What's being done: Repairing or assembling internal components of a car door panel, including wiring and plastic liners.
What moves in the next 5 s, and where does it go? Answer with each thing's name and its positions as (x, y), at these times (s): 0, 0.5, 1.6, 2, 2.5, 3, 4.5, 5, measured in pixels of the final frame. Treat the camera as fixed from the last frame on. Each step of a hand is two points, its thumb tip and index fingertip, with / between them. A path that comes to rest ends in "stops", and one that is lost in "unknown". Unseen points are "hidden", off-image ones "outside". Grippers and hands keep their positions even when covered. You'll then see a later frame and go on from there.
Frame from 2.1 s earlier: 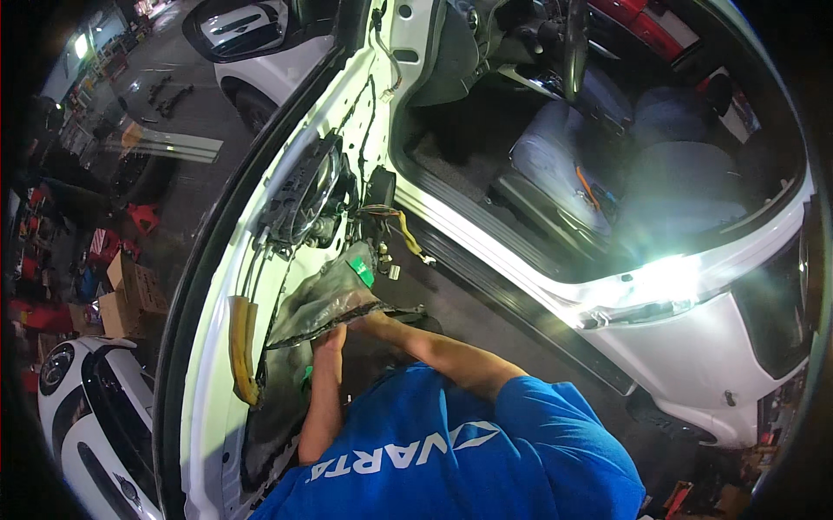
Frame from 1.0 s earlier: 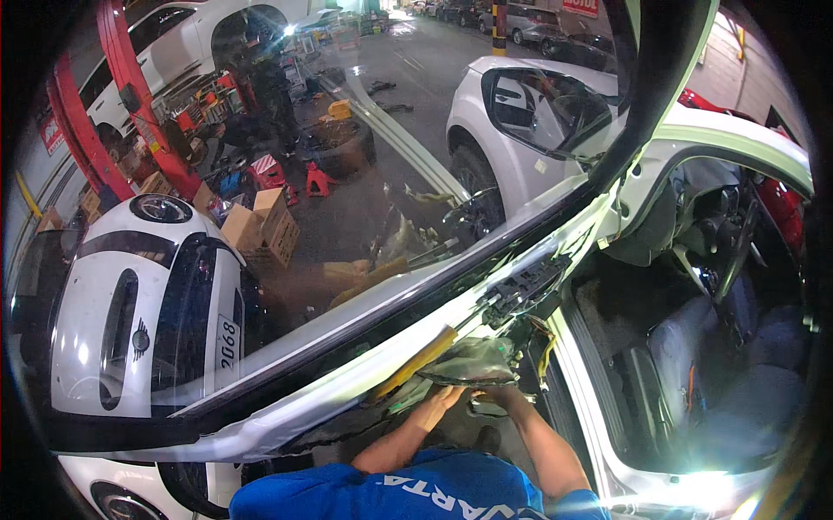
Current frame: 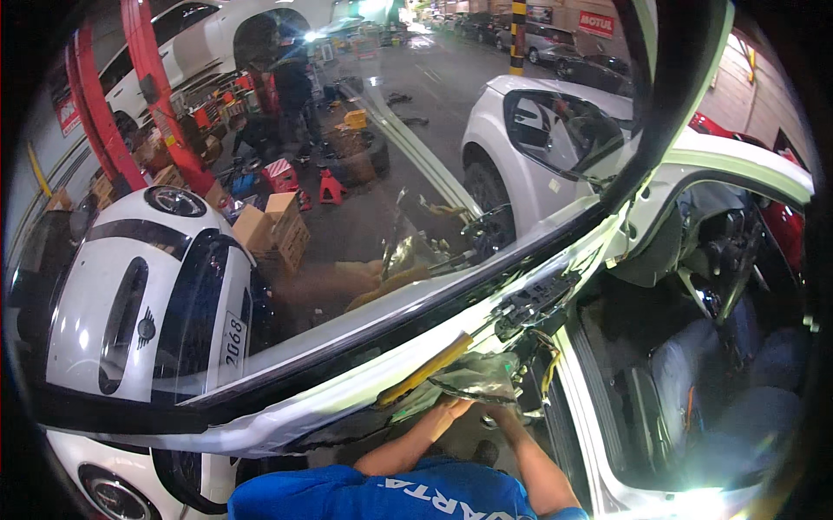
left hand: (460, 381)/(470, 377) (463, 373)/(475, 366) (454, 371)/(467, 365) stops

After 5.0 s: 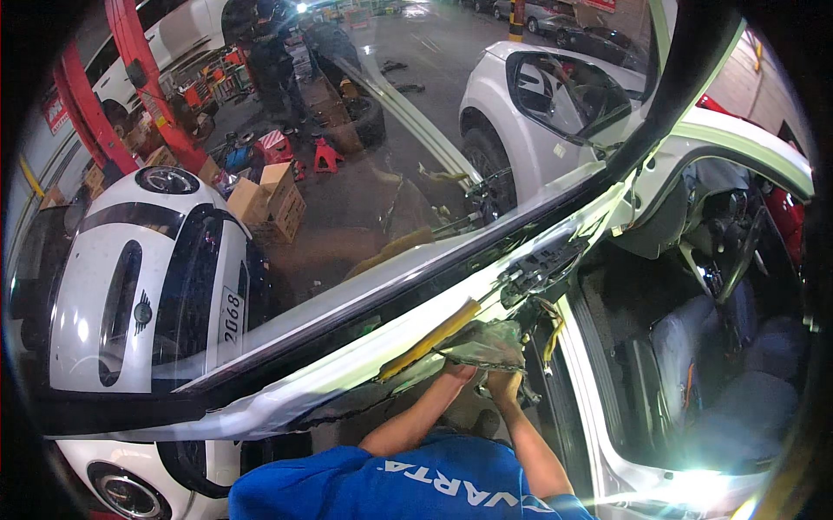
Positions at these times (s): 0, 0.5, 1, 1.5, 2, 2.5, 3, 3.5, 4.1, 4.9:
translucent plastic door liner with green tape: (483, 346) (484, 347) (482, 346) (481, 347) (468, 351) stops
left hand: (462, 341)/(471, 332) (463, 341)/(472, 332) (465, 340)/(475, 332) (455, 345)/(462, 338) (445, 367)/(446, 364) (432, 357)/(432, 352) (436, 352)/(441, 354) (443, 353)/(444, 357) (440, 357)/(445, 361) (437, 360)/(441, 363)
right hand: (490, 357)/(494, 345) (490, 358)/(493, 346) (492, 359)/(493, 349) (492, 360)/(495, 350) (461, 376)/(461, 370) (452, 368)/(451, 366) (462, 359)/(457, 359) (452, 359)/(444, 362) (456, 362)/(442, 369) (456, 365)/(443, 370)

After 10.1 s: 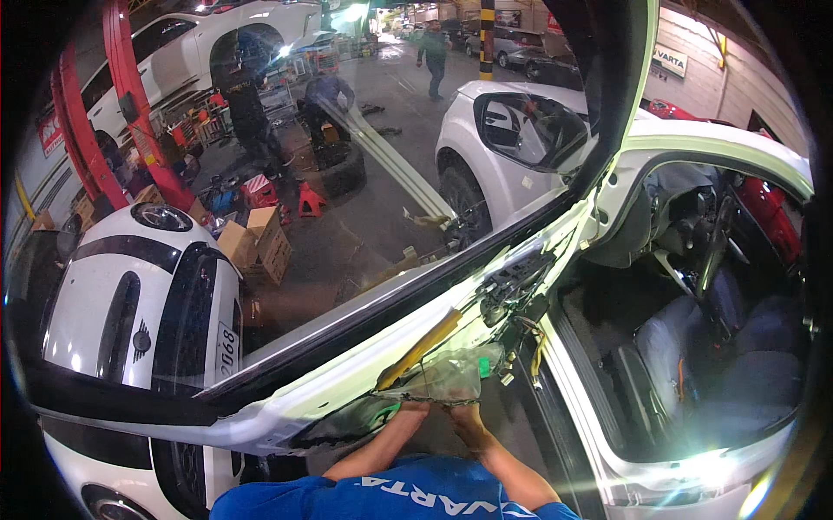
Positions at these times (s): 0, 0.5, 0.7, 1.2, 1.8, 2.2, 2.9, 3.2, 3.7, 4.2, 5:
small black metal bracket: hidden hidden hidden hidden hidden hidden hidden hidden hidden (440, 452) (591, 363)
left hand: (429, 373)/(435, 373) (429, 371)/(437, 371) (430, 370)/(438, 370) (430, 371)/(439, 371) (431, 371)/(439, 370) (430, 378)/(438, 376) (434, 383)/(440, 380) (434, 385)/(439, 381) (429, 403)/(434, 398) (416, 471)/(422, 473) (508, 433)/(507, 432)
right hand: (446, 388)/(441, 383) (446, 392)/(446, 385) (443, 395)/(439, 390) (456, 383)/(460, 370) (443, 374)/(444, 363) (445, 374)/(445, 360) (448, 378)/(448, 363) (445, 374)/(451, 362) (450, 376)/(457, 368) (447, 452)/(449, 449) (599, 360)/(602, 357)

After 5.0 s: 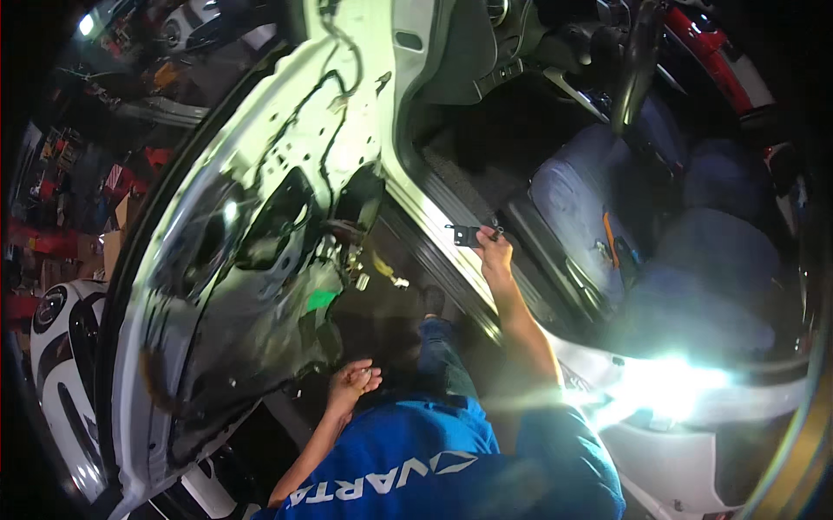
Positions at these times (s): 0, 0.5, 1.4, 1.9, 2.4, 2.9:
translucent plastic door liner with green tape: (267, 331) (267, 331) (267, 331) (267, 331) (259, 350) (251, 366)
small black metal bracket: (469, 237) (498, 172) (497, 199) hidden hidden hidden
left hand: (366, 370)/(370, 365) (439, 307)/(442, 308) (478, 194)/(481, 201) (358, 405)/(351, 410) (221, 388)/(211, 379) (232, 395)/(235, 390)
right hand: (479, 232)/(484, 225) (502, 165)/(504, 163) (502, 180)/(498, 182) (435, 301)/(434, 296) (384, 398)/(378, 390) (209, 370)/(209, 353)

